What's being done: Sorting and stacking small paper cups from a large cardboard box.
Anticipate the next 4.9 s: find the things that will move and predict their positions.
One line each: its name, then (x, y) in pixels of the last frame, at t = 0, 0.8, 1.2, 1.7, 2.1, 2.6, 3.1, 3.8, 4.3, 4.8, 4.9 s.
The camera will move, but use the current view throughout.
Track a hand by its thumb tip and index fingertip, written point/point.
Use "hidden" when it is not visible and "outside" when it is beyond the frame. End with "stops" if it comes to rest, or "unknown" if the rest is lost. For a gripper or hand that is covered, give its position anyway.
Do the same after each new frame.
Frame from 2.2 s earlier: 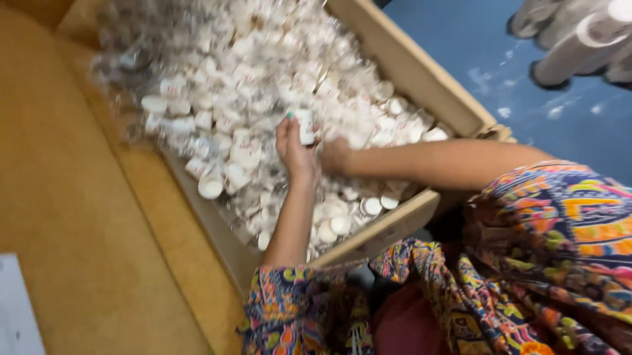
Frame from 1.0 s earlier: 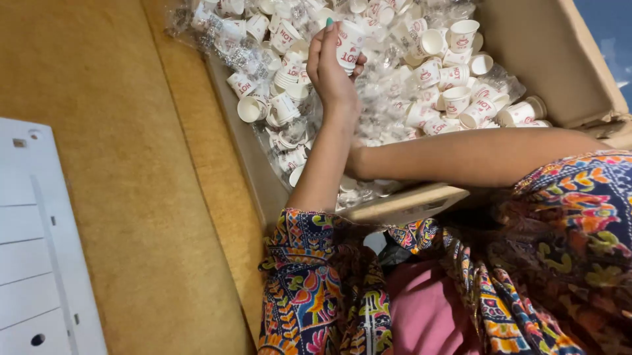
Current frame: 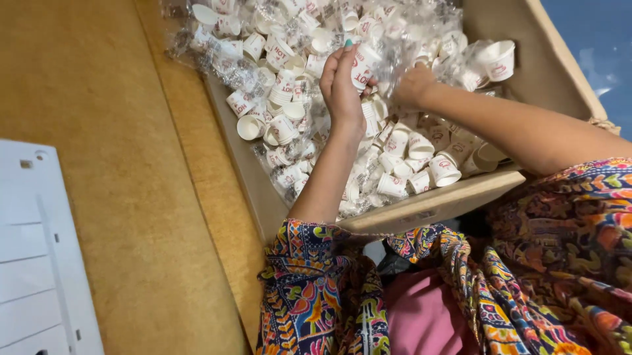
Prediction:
stack of white paper cups: (363, 67) (372, 68) (375, 73) (373, 51) (378, 50) (389, 49) (381, 51) (399, 64) (377, 47) (382, 53) (383, 54)
few nested paper cups: hidden (405, 80) (382, 47) hidden hidden hidden hidden hidden hidden hidden hidden
small white paper cup: hidden hidden hidden hidden (406, 36) (387, 25) hidden hidden hidden hidden hidden
small white paper cup: hidden hidden hidden hidden hidden hidden hidden (396, 12) (373, 21) hidden hidden
left hand: (348, 47)/(356, 50) (358, 47)/(365, 50) (354, 42)/(372, 45) (358, 33)/(367, 30) (391, 49)/(379, 28) (393, 41)/(399, 46) (384, 45)/(387, 49) (394, 43)/(401, 56) (370, 35)/(382, 42) (376, 41)/(387, 50) (378, 44)/(390, 52)
right hand: (400, 98)/(406, 97) (417, 79)/(414, 70) (376, 54)/(357, 34) (439, 85)/(431, 74) (401, 32)/(420, 19) (402, 26)/outside (439, 58)/(436, 48) (400, 12)/outside (417, 44)/(418, 34) (412, 79)/(398, 42) (401, 76)/(405, 57)

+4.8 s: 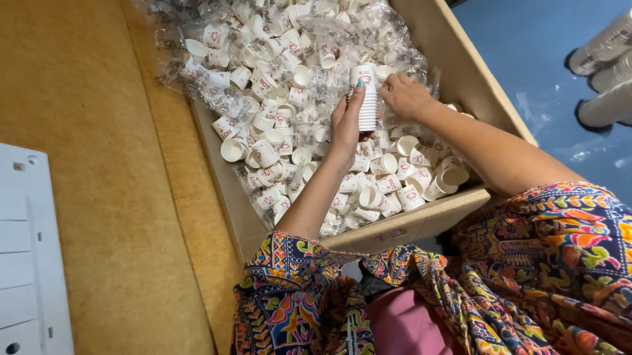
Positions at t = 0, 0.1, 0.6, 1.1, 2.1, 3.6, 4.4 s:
stack of white paper cups: (364, 98) (366, 98) (372, 98) (376, 103) (372, 98) (369, 98) (378, 108)
small white paper cup: hidden hidden (393, 63) (377, 79) hidden hidden hidden
left hand: (360, 87)/(369, 96) (361, 89)/(372, 97) (368, 88)/(378, 97) (378, 92)/(376, 89) (370, 87)/(377, 86) (362, 81)/(373, 88) (374, 90)/(384, 99)
right hand: (391, 122)/(379, 90) (381, 118)/(385, 103) (397, 80)/(384, 44) (391, 78)/(366, 69) (392, 41)/(406, 11) (394, 120)/(396, 112) (383, 65)/(388, 56)

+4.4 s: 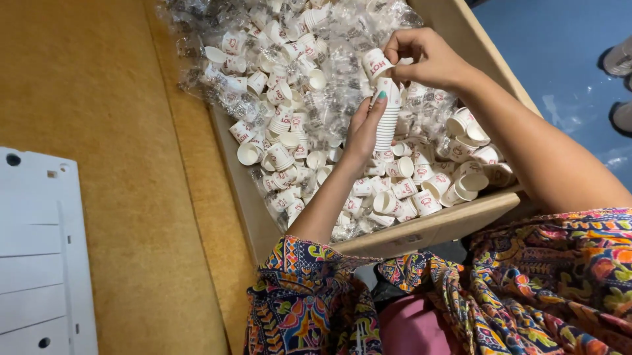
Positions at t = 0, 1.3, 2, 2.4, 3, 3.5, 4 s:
stack of white paper cups: (386, 115) (376, 107) (379, 111) (364, 101) (377, 115) (386, 124) (370, 105)
few nested paper cups: hidden (407, 37) (377, 76) hidden hidden hidden hidden
small white paper cup: hidden hidden hidden hidden (397, 76) (390, 93) hidden
left hand: (381, 97)/(391, 106) (367, 90)/(379, 95) (369, 88)/(386, 99) (351, 87)/(360, 89) (369, 99)/(377, 99) (384, 108)/(390, 106) (360, 93)/(357, 96)
right hand: (390, 73)/(395, 64) (407, 60)/(396, 24) (378, 92)/(366, 67) (402, 139)/(408, 126) (400, 61)/(394, 65) (385, 75)/(376, 81) (420, 168)/(412, 155)

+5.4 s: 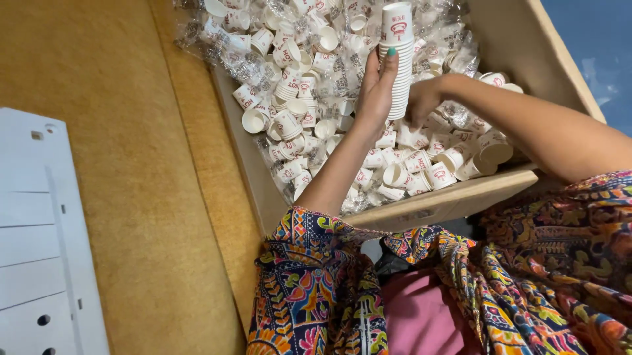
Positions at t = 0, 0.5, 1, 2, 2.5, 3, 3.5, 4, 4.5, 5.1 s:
stack of white paper cups: (398, 61) (410, 72) (409, 84) (398, 7) outside outside outside stops
small white paper cup: hidden (436, 31) (418, 49) hidden hidden hidden hidden hidden hidden hidden
clear plastic sleeve: hidden hidden hidden hidden hidden hidden (383, 61) (382, 63) (474, 28) (438, 108)
left hand: (391, 53)/(390, 40) (407, 62)/(406, 50) (410, 70)/(407, 61) (386, 33)/(367, 16) (387, 40)/(377, 22) (374, 74)/(366, 48) (368, 72)/(355, 56) (369, 67)/(355, 58) (425, 76)/outside (416, 59)/(392, 15)
right hand: (419, 132)/(413, 127) (436, 63)/(420, 27) (439, 50)/(397, 42) (399, 78)/outside (597, 64)/outside outside outside outside (540, 34)/(549, 10) (443, 74)/(437, 49)

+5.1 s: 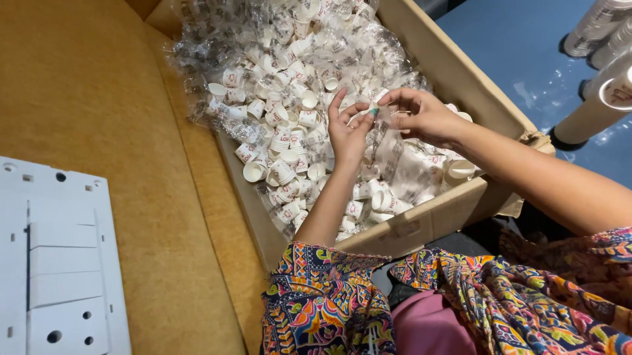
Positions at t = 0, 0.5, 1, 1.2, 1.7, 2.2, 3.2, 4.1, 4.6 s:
stack of white paper cups: (595, 109) (595, 109) (595, 109) (595, 109) (595, 109) (595, 109) outside outside outside
clear plastic sleeve: (397, 148) (461, 106) (528, 82) outside outside outside (611, 62) outside outside
left hand: (370, 116)/(344, 90) (383, 114)/(386, 114) (533, 72)/(539, 64) outside outside/(630, 81) (611, 115)/(595, 109) (621, 110)/(629, 103) outside outside
right hand: (389, 122)/(381, 107) (420, 109)/(413, 89) (598, 81)/(605, 57) outside outside outside outside outside outside

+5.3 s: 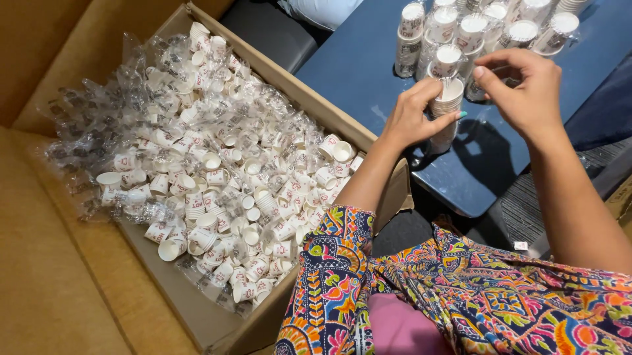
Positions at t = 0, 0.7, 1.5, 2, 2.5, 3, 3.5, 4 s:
stack of white paper cups: (444, 114) (444, 91) (458, 78) (491, 84) (467, 83) (467, 83) hidden hidden
clear plastic sleeve: (443, 118) (445, 91) (458, 78) (491, 85) (467, 83) (467, 83) hidden hidden
short stack of paper cups: hidden hidden (265, 204) (265, 204) (265, 204) (265, 204) (265, 204) (261, 174)
left hand: (458, 114)/(443, 91) (448, 90)/(413, 64) (431, 76)/(408, 65) (424, 69)/(384, 61) (410, 76)/(372, 59) (236, 180)/(223, 180) (225, 180)/(221, 175) (245, 182)/(238, 177)
right hand: (484, 67)/(484, 64) (478, 106)/(495, 86) (484, 102)/(506, 82) (488, 78)/(505, 52) (466, 77)/(485, 51) (284, 125)/(285, 112) (266, 206)/(259, 196) (272, 182)/(271, 176)

